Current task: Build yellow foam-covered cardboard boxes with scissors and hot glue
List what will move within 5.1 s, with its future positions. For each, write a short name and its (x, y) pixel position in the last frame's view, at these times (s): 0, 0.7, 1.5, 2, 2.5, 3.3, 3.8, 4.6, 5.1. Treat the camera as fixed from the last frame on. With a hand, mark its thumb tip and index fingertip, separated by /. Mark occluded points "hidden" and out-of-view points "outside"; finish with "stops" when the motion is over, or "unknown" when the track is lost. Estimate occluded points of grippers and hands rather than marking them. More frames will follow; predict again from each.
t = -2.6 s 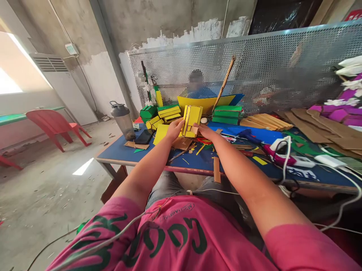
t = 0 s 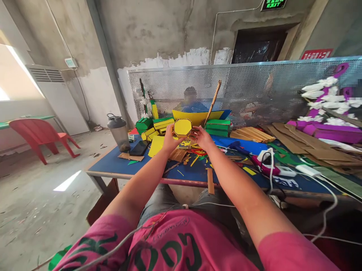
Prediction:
yellow octagonal cardboard box: (183, 129) (186, 134) (192, 134) (195, 136) (195, 139) stops
left hand: (187, 137)/(177, 124) (186, 141)/(182, 125) (189, 143)/(187, 126) (193, 145)/(186, 124) (195, 152)/(187, 124) (190, 143)/(189, 128) (190, 143)/(191, 132) stops
right hand: (199, 125)/(195, 127) (192, 132)/(194, 128) unknown

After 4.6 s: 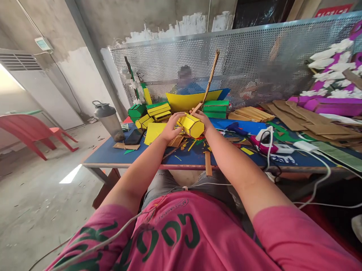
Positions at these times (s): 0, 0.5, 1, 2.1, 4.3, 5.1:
yellow octagonal cardboard box: (191, 125) (192, 125) (200, 141) (200, 151) (205, 146) (206, 144)
blue hot glue gun: (234, 127) (234, 127) (234, 127) (234, 127) (258, 119) (229, 160)
left hand: (185, 128)/(187, 116) (187, 127)/(188, 116) (191, 147)/(192, 131) (195, 157)/(197, 142) (202, 151)/(202, 135) (207, 154)/(203, 134)

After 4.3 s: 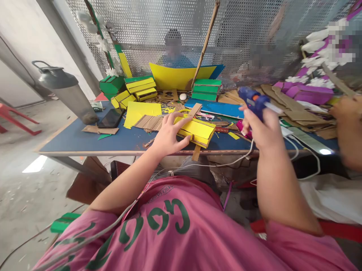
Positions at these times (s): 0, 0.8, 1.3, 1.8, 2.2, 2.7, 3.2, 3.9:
blue hot glue gun: (255, 102) (219, 146) (220, 145) (220, 145) (221, 146) (223, 147) (231, 144) (223, 142)
right hand: (243, 110)/(237, 111) (214, 155)/(212, 155) (216, 152)/(212, 153) (216, 153)/(214, 154) (217, 154)/(217, 159) (218, 155)/(217, 156) (226, 153)/(217, 153) (220, 148)/(214, 155)

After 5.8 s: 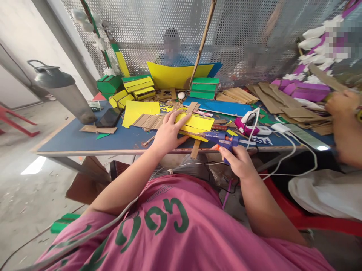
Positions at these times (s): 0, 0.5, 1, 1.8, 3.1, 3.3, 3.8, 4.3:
yellow octagonal cardboard box: (195, 126) (195, 126) (194, 125) (178, 126) stops
blue hot glue gun: (223, 140) (225, 140) (224, 108) (214, 111) stops
brown cardboard strip: (195, 149) (195, 149) (195, 149) (205, 130) (198, 130) (198, 128) (197, 128) (222, 96)
left hand: (186, 135)/(192, 114) (186, 135)/(191, 114) (183, 133)/(190, 114) (171, 134)/(172, 114) (171, 133)/(176, 119) stops
right hand: (221, 146)/(213, 148) (221, 147)/(214, 148) (219, 113)/(224, 111) (206, 136)/(199, 129) (193, 130)/(192, 130) (193, 128)/(192, 129) (191, 127)/(191, 129) (212, 99)/(214, 98)

